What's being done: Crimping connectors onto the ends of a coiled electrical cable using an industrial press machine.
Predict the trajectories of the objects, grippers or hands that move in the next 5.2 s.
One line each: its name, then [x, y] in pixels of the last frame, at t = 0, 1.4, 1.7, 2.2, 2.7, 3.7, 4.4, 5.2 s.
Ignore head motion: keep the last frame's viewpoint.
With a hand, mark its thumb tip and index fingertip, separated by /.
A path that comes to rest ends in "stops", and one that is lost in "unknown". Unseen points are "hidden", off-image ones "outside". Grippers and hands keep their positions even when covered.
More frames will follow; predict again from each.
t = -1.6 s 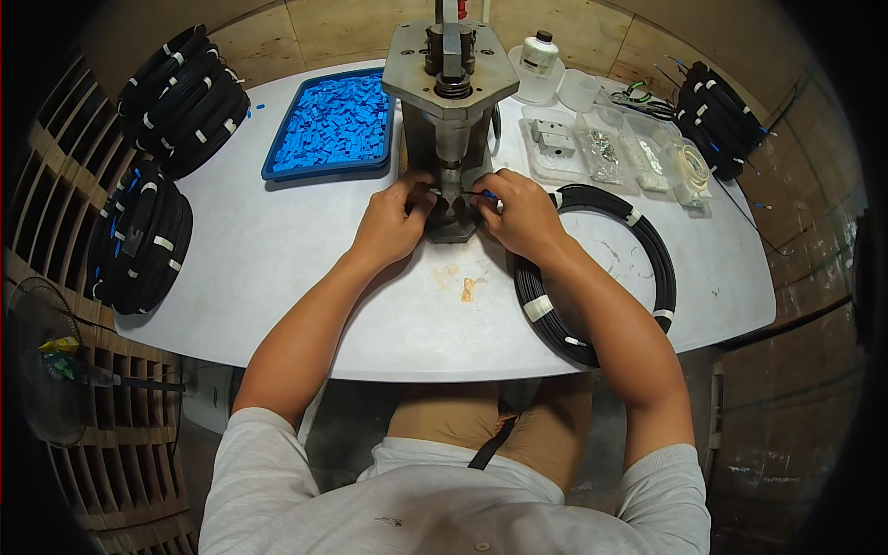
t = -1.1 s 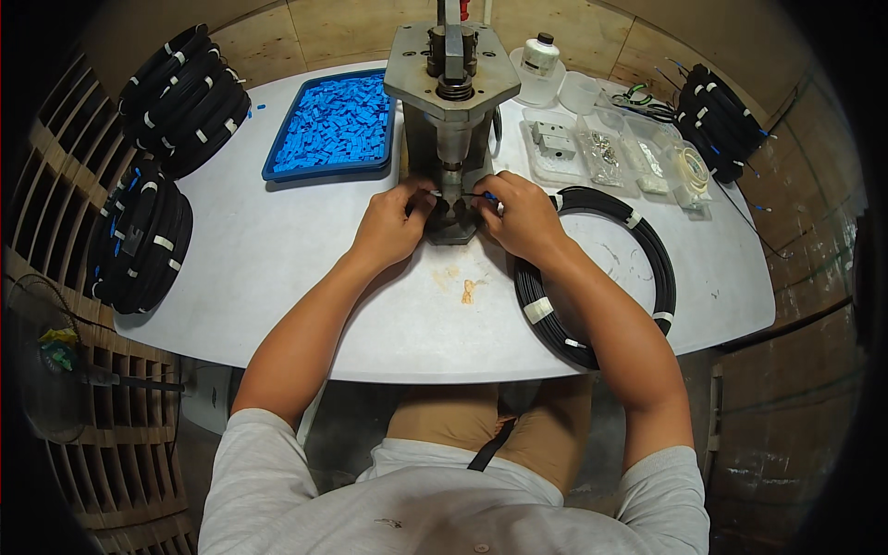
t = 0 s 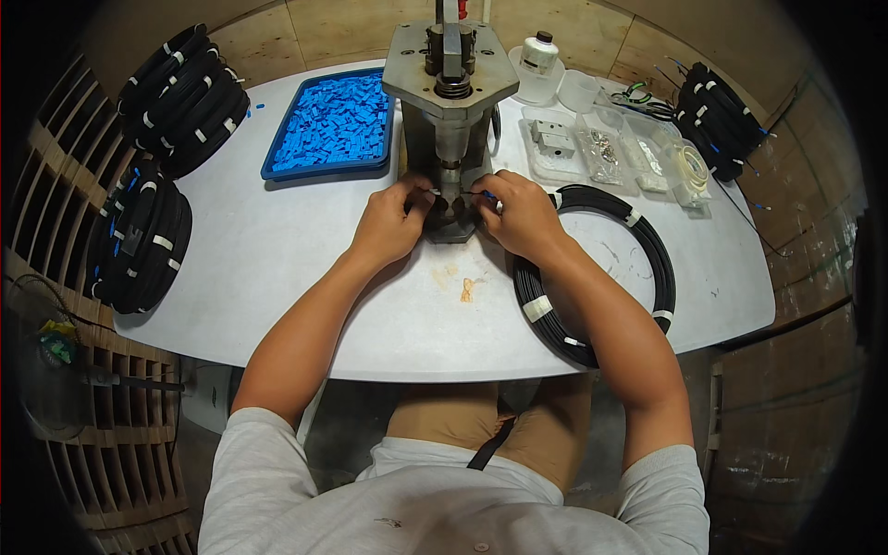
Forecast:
small silver-white connector: [436, 191] [436, 191] [436, 191] [436, 192] [438, 194] [443, 227] stops
left hand: [429, 199]/[427, 189] [429, 197]/[427, 190] [429, 198]/[427, 190] [429, 198]/[427, 190] [428, 201]/[428, 192] [432, 234]/[427, 223] [431, 235]/[427, 228] [428, 233]/[421, 227]
right hand: [481, 203]/[479, 192] [483, 203]/[478, 192] [483, 203]/[478, 192] [482, 203]/[478, 192] [485, 204]/[480, 193] [486, 234]/[484, 223] stops

